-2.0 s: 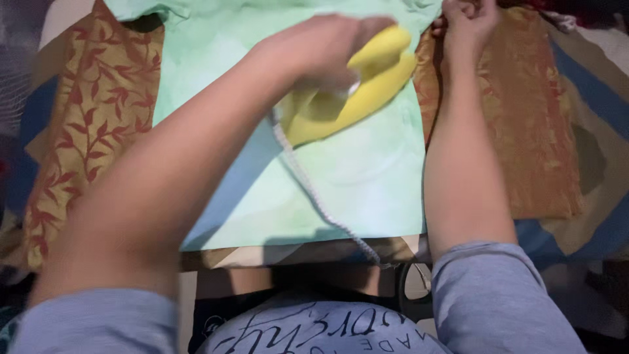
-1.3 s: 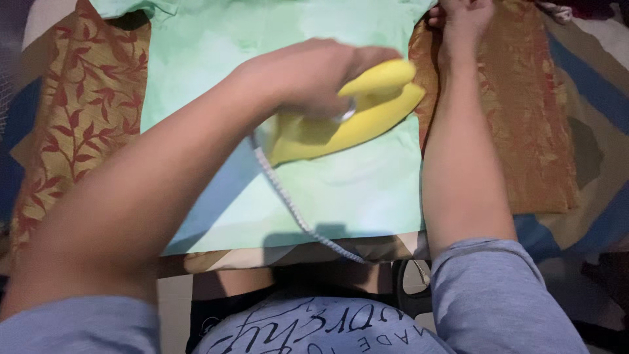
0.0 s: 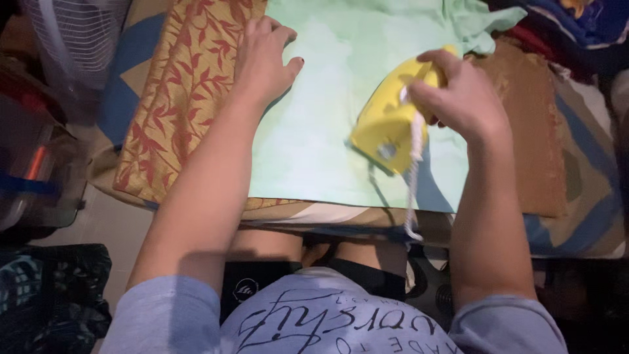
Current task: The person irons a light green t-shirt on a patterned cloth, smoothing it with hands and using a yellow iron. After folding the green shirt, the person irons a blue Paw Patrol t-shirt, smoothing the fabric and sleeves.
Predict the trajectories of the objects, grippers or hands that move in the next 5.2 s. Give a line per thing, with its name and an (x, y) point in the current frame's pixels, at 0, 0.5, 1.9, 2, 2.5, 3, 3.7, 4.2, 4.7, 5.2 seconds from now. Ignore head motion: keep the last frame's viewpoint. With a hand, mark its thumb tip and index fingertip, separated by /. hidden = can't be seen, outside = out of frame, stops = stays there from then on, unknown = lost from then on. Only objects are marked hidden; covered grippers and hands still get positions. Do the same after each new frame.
yellow iron: (403, 110) (510, 73) (592, 98) stops
light green t-shirt: (354, 84) (354, 84) (358, 104) (356, 106) (385, 54) (372, 64) (358, 96) (352, 90) (347, 86) (345, 75)
left hand: (297, 62)/(290, 37) (290, 52)/(284, 33) (302, 67)/(279, 78) (300, 73)/(283, 79) outside (238, 71)/(229, 65) (231, 102)/(219, 118) (237, 23)/(209, 0) outside (197, 12)/outside
right hand: (411, 90)/(422, 63) (528, 97)/(554, 47) (452, 76)/(461, 79) (444, 76)/(455, 85) outside/(530, 3) (476, 107)/(475, 104) (467, 132)/(461, 139) (460, 89)/(482, 76) (449, 74)/(458, 75) (473, 68)/(488, 54)

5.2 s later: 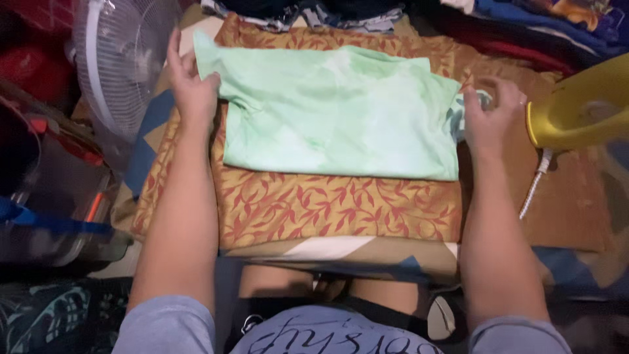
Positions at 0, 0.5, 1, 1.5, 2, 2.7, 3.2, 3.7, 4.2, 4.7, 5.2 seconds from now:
light green t-shirt: (339, 113) (344, 120) (335, 120) (349, 83) outside outside outside outside hidden hidden hidden
blue Paw Patrol t-shirt: (575, 10) (575, 10) (575, 10) (575, 10) (575, 10) (575, 10) (575, 10) outside (335, 130) (317, 138) (318, 156)
left hand: (217, 75)/(177, 31) (263, 186)/(271, 157) (254, 151)/(234, 145) outside outside outside (333, 94)/(331, 70) (332, 89)/(329, 68) (305, 58)/(305, 50) (244, 77)/(238, 67) (264, 127)/(279, 110)
right hand: (468, 95)/(480, 81) (429, 179)/(422, 161) (428, 161)/(440, 155) outside outside outside outside outside (356, 87)/(364, 65) (420, 104)/(426, 105) (351, 160)/(381, 97)

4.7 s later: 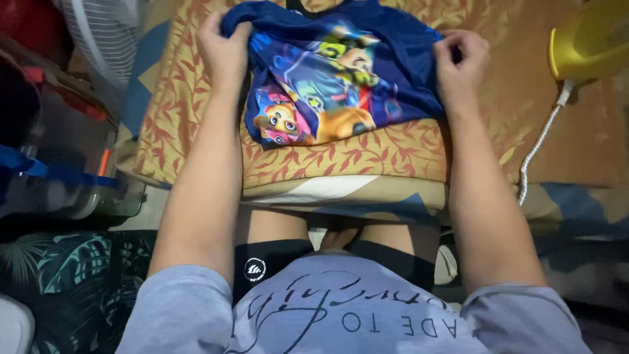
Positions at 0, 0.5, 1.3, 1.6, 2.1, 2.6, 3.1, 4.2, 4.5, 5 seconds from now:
blue Paw Patrol t-shirt: (334, 79) (337, 98) (372, 93) (472, 100) (517, 92) (495, 20) (351, 76) (340, 99) (349, 102) (335, 83)
left hand: (249, 24)/(241, 14) (275, 77)/(289, 57) (342, 79)/(365, 87) (352, 112)/(363, 79) (404, 142)/(395, 85) (346, 18)/(348, 15) outside (264, 128)/(272, 90) (314, 25)/outside (450, 8)/(445, 4)
right hand: (441, 43)/(447, 44) (367, 109)/(399, 35) (342, 131)/(348, 97) (453, 91)/(475, 56) (397, 142)/(400, 105) (501, 6)/outside (392, 194)/(368, 165) (472, 52)/(491, 64) (501, 32)/(506, 42) (474, 46)/(478, 66)

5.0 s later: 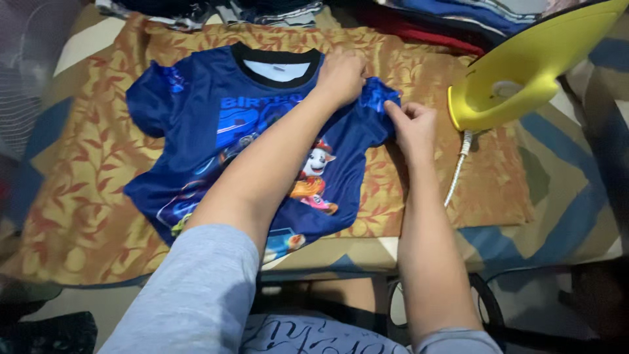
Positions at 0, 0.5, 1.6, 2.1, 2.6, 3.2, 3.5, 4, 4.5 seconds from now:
blue Paw Patrol t-shirt: (263, 148) (255, 143) (251, 143) (253, 162) (253, 162) (241, 154) (247, 150) (248, 145) (244, 144)
left hand: (365, 73)/(361, 69) (395, 59)/(394, 58) (434, 56)/(434, 47) unknown
right hand: (390, 105)/(396, 121) (389, 110)/(401, 85) (387, 107)/(401, 89) (412, 105)/(423, 97) (420, 95)/(433, 78) (333, 55)/(337, 46) (410, 63)/(414, 53) (374, 95)/(381, 100) (375, 93)/(386, 84)

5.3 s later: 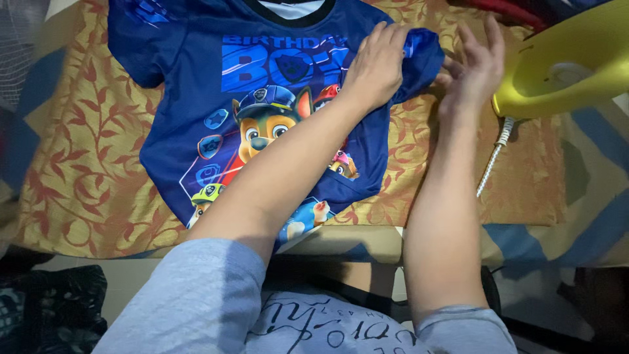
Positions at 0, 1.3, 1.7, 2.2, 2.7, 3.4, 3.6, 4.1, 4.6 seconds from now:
left hand: (398, 55)/(406, 22) (368, 31)/(370, 17) (398, 50)/(373, 53) (388, 62)/(414, 51) (393, 82)/(389, 66) (389, 110)/(400, 69) (400, 124)/(413, 108) (403, 144)/(413, 101) (153, 26)/outside
right hand: (465, 48)/(486, 22) (401, 45)/(395, 52) (409, 41)/(399, 49) (425, 43)/(421, 40) (434, 56)/(438, 44) (480, 41)/(474, 35) (447, 46)/(453, 49) (436, 57)/(459, 49) (380, 65)/(394, 40)

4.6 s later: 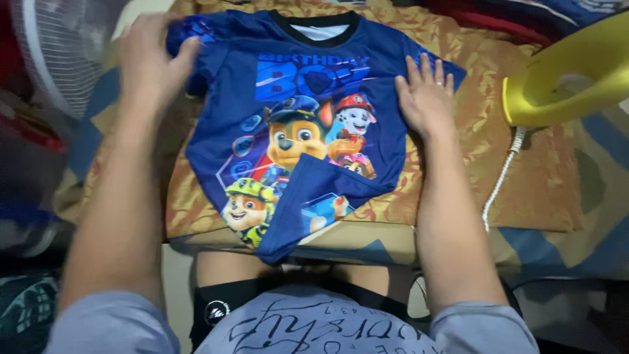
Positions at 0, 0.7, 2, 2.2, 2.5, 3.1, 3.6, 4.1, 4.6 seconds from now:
yellow iron: (568, 81) (572, 68) (471, 132) (461, 90) (455, 66) (474, 126) (457, 74) (434, 87) (429, 86)
blue Paw Patrol t-shirt: (303, 128) (308, 125) (302, 128) (303, 129) (302, 128) (299, 126) (300, 128) (293, 131) (288, 129)
left hand: (196, 43)/(180, 17) (184, 59)/(180, 53) (193, 67)/(190, 66) (194, 68)/(190, 66) (190, 65)/(190, 65) (192, 68)/(189, 69) (188, 66)/(187, 65) (215, 83)/(189, 102) (208, 94)/(173, 49)
right hand: (398, 78)/(412, 56) (591, 53)/(614, 50) (477, 104)/(503, 95) (463, 56)/(487, 48) (457, 39)/(464, 26) (478, 98)/(504, 94) (456, 44)/(473, 46) (426, 61)/(461, 45) (426, 66)/(439, 30)

